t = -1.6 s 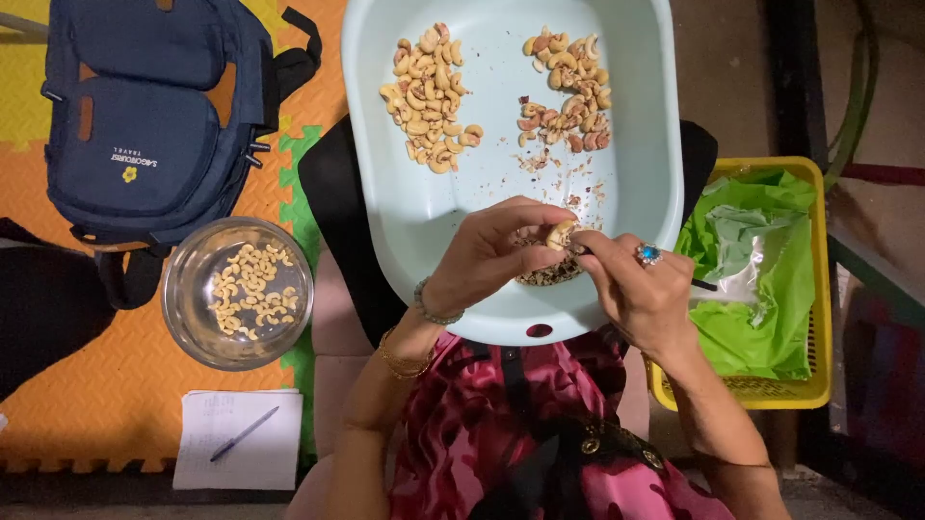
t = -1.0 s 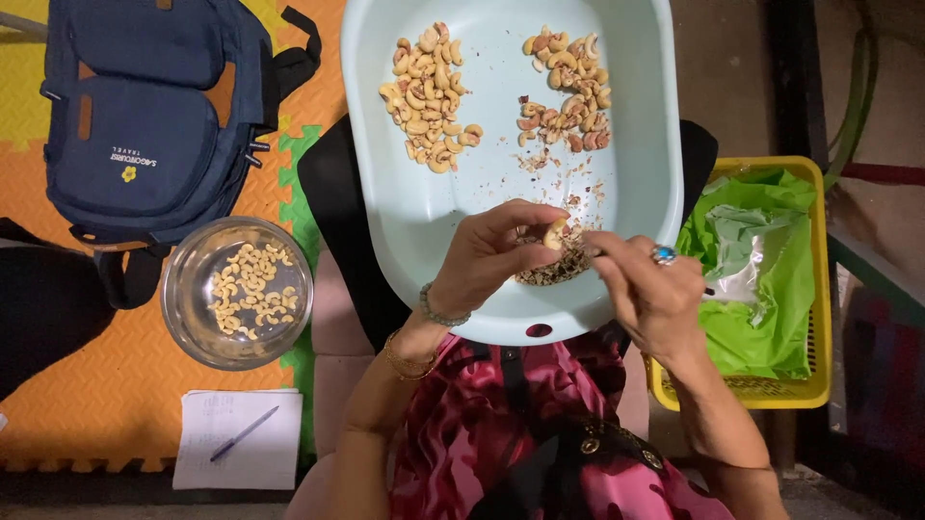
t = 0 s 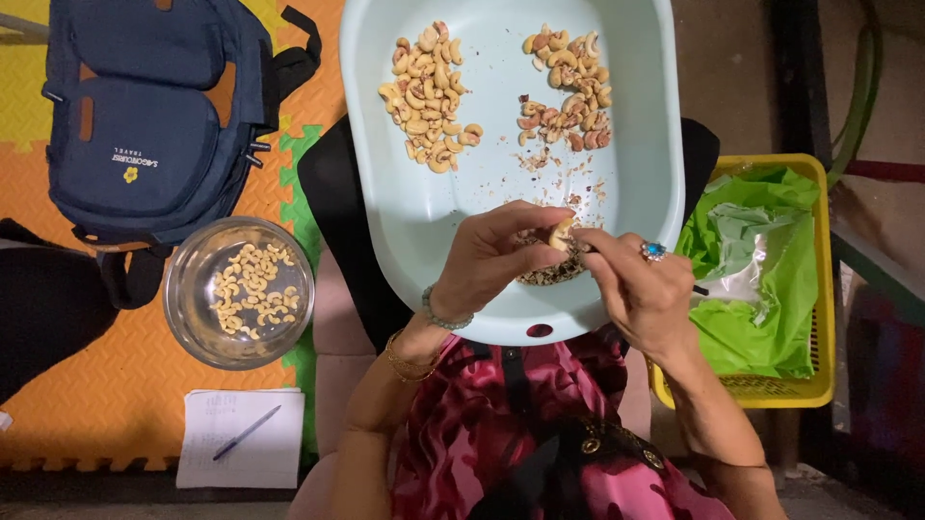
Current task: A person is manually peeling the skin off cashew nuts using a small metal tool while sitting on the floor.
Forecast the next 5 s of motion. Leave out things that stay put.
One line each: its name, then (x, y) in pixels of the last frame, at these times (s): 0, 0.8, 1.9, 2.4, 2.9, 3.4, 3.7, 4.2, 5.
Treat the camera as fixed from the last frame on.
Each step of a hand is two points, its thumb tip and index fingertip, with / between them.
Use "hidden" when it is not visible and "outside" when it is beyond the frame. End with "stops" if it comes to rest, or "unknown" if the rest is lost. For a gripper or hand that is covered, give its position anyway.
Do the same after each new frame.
small metal peeling knife with black handle: (634, 266) (642, 263) (640, 264) (639, 267) (635, 270) (646, 268) (648, 267) (657, 252) (648, 258)
cashew nut: (559, 234) (557, 233) (556, 245) (261, 269) hidden hidden hidden hidden hidden
cashew nut: hidden hidden hidden hidden hidden hidden (574, 70) (588, 190) (586, 202)
left hand: (553, 259)/(561, 216) (550, 263)/(556, 223) (552, 268)/(562, 233) (276, 281)/(249, 267) (507, 69)/(516, 53) (557, 66)/(563, 68) (572, 78)/(583, 63) (583, 225)/(600, 178) (581, 233)/(597, 179)
right hand: (588, 253)/(576, 240) (592, 242)/(585, 230) (589, 240)/(586, 226) (585, 243)/(587, 233) (584, 246)/(589, 226) (596, 246)/(601, 228) (602, 245)/(604, 229) (625, 233)/(612, 215) (608, 243)/(598, 225)

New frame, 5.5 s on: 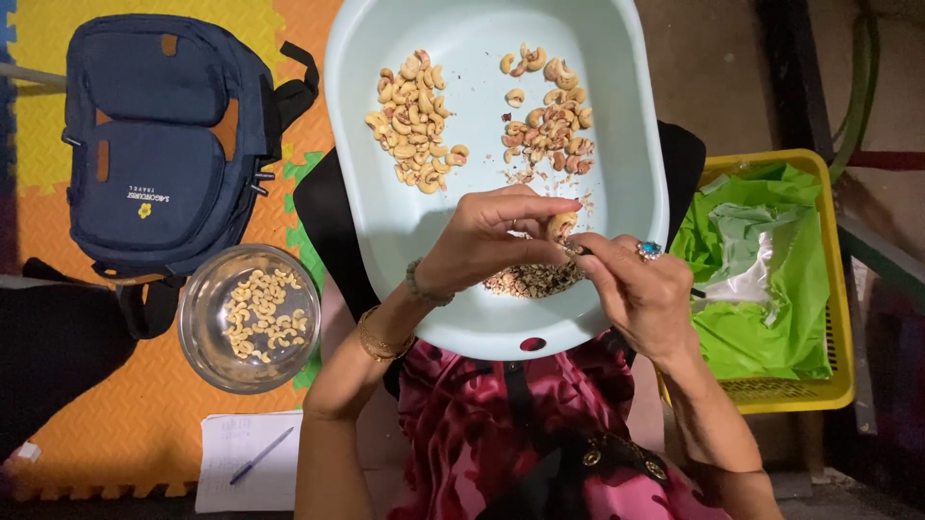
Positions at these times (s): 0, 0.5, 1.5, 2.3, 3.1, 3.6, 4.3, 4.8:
cashew nut: (561, 227) (561, 232) (554, 232) (551, 226) (549, 221) (546, 223) (545, 222) (536, 228)
left hand: (558, 260)/(573, 205) (561, 261)/(575, 209) (550, 261)/(560, 215) (538, 243)/(555, 217) (535, 239)/(550, 204) (535, 246)/(549, 209) (538, 247)/(548, 211) (538, 261)/(548, 219)

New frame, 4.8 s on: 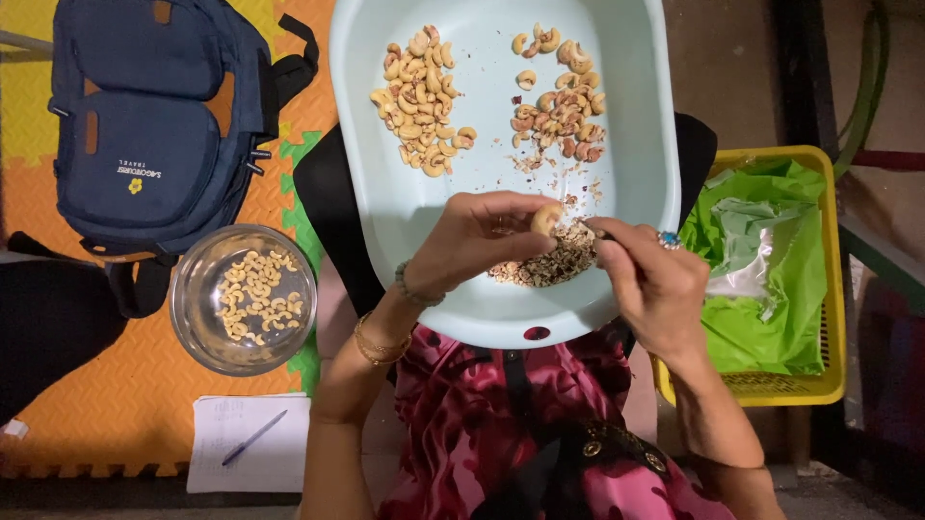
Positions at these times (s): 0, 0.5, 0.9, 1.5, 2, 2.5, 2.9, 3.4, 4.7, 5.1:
cashew nut: (545, 220) (559, 232) (552, 223) (560, 222) (560, 220) (557, 232) (556, 232) (555, 227) stops
left hand: (546, 253)/(557, 210) (553, 237)/(568, 217) (535, 223)/(549, 206) (543, 214)/(559, 202) (544, 210)/(562, 198) (543, 223)/(559, 211) (545, 224)/(563, 217) (541, 215)/(559, 207) stops
right hand: (604, 239)/(589, 229) (567, 248)/(570, 233) (572, 262)/(572, 227) (582, 254)/(576, 237) (581, 252)/(576, 237) (580, 258)/(572, 251) (585, 249)/(579, 235) (586, 260)/(572, 250) (581, 253)/(568, 245) (587, 242)/(572, 235)

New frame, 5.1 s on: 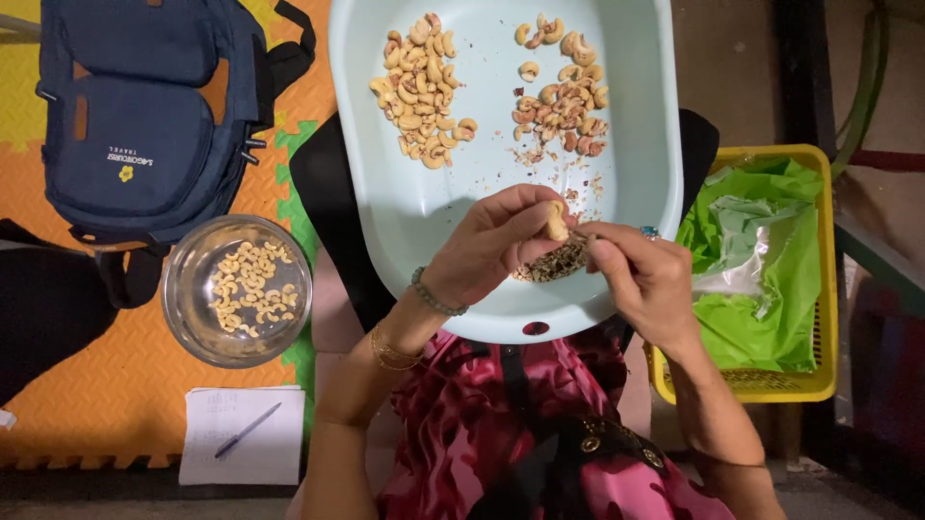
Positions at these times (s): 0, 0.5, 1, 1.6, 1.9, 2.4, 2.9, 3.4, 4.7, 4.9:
small metal peeling knife with black handle: (626, 256) (630, 249) (622, 266) (625, 262) (624, 264) (629, 268) (628, 263) (622, 260) (639, 251) (649, 251)
cashew nut: (555, 222) (569, 228) (556, 226) (547, 228) (553, 230) (554, 224) (565, 239) (565, 254) hidden hidden
cashew nut: (555, 30) (555, 30) (555, 30) (555, 30) (555, 30) (555, 30) (555, 30) (555, 30) (555, 30) (563, 61)
left hand: (541, 209)/(560, 200) (555, 247)/(565, 212) (554, 244)/(542, 218) (543, 250)/(529, 223) (558, 249)/(554, 217) (555, 248)/(549, 215) (553, 260)/(559, 230) (543, 243)/(558, 234) (527, 45)/(533, 28) (542, 54)/(558, 48)
right hand: (592, 240)/(577, 233) (591, 231)/(584, 221) (586, 243)/(577, 224) (591, 228)/(576, 215) (591, 239)/(572, 217) (586, 245)/(577, 222) (593, 235)/(580, 215) (575, 254)/(574, 238) (615, 255)/(612, 224) (622, 254)/(619, 226)

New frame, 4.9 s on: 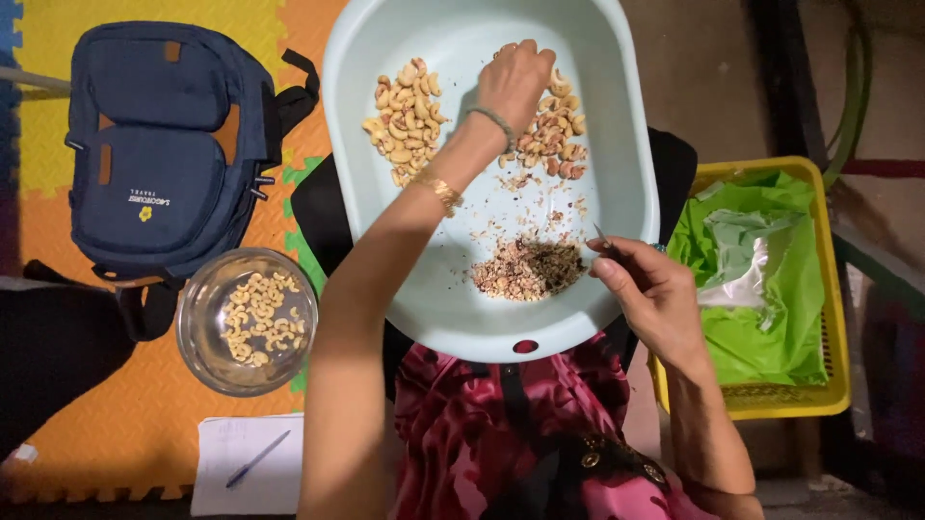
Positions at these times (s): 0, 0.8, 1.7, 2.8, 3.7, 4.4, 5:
small metal peeling knife with black handle: (624, 266) (610, 227) (623, 237) (617, 268) (606, 272) (617, 268) (604, 269)
cashew nut: (529, 97) (563, 221) (557, 234) (548, 223) (542, 226) (546, 245) (509, 248)
left hand: (519, 86)/(533, 79) (545, 224)/(565, 216) (537, 229)/(562, 211) (525, 229)/(551, 209) (525, 233)/(543, 214) (535, 254)/(547, 236) (499, 260)/(510, 250)
right hand: (598, 270)/(594, 243) (570, 223)/(576, 208) (608, 224)/(590, 221) (584, 250)/(570, 239) (575, 257)/(563, 241) (595, 249)/(578, 239) (587, 256)/(568, 246)

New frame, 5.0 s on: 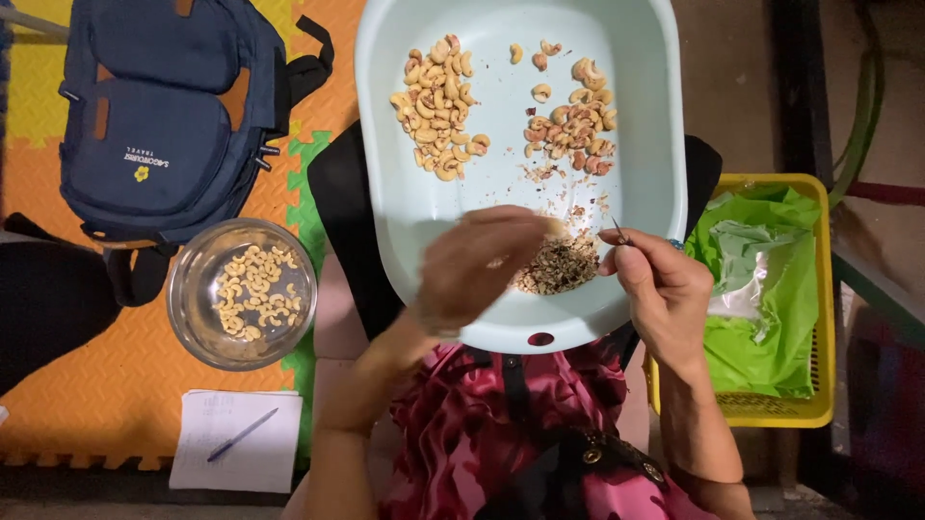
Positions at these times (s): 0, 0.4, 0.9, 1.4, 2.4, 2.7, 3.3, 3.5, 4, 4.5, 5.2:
small metal peeling knife with black handle: (636, 260) (651, 261) (651, 263) (659, 260) (669, 232) (654, 255) (653, 257) (654, 256) (653, 257) (647, 254) (641, 265)
cashew nut: (554, 228) (260, 255) hidden hidden hidden hidden hidden hidden hidden hidden hidden
cashew nut: (515, 55) (515, 55) (515, 55) (518, 38) (606, 201) (602, 198) (601, 200) (600, 201) (583, 205) (571, 214) (574, 216)
left hand: (536, 241)/(551, 231) (263, 257)/(252, 253) (448, 81)/(452, 52) (493, 47)/(506, 40) (582, 211)/(600, 194) (581, 213)/(594, 191) (583, 217)/(594, 192) (582, 219)/(591, 194) (568, 226)/(576, 197) (554, 226)/(566, 201) (556, 231)/(570, 205)
right hand: (620, 244)/(600, 234) (641, 248)/(624, 240) (639, 259)/(630, 239) (645, 257)/(635, 239) (639, 211)/(627, 202) (622, 229)/(608, 219) (616, 230)/(604, 221) (615, 226)/(605, 216) (603, 227)/(602, 215) (606, 225)/(599, 214) (597, 243)/(586, 234)

